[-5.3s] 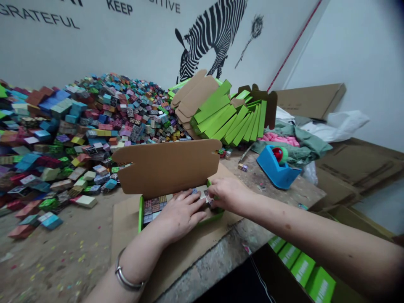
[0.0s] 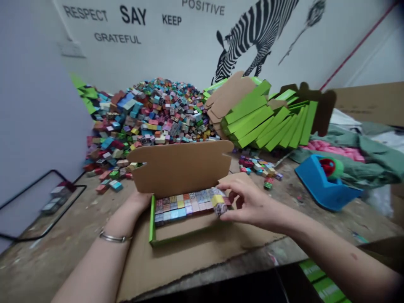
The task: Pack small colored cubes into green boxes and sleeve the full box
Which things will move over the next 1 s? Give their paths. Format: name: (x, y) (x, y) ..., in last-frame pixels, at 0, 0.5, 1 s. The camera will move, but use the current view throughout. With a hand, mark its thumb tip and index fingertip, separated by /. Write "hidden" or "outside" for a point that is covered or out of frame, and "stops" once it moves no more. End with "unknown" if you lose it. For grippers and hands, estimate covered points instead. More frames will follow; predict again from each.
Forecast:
bunch of yellow and patterned cubes: (220, 204) (178, 212) (170, 227)
right hand: (224, 216)/(216, 189) (188, 215)/(169, 207) (177, 229)/(164, 220)

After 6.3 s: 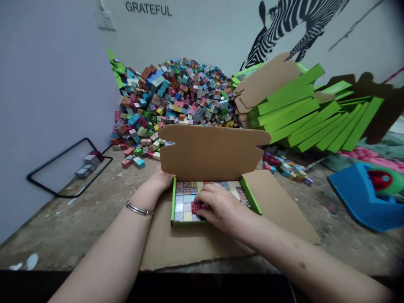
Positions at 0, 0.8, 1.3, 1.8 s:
right hand: (198, 211)/(197, 206) (205, 213)/(214, 202) (209, 210)/(206, 204) (205, 210)/(207, 207)

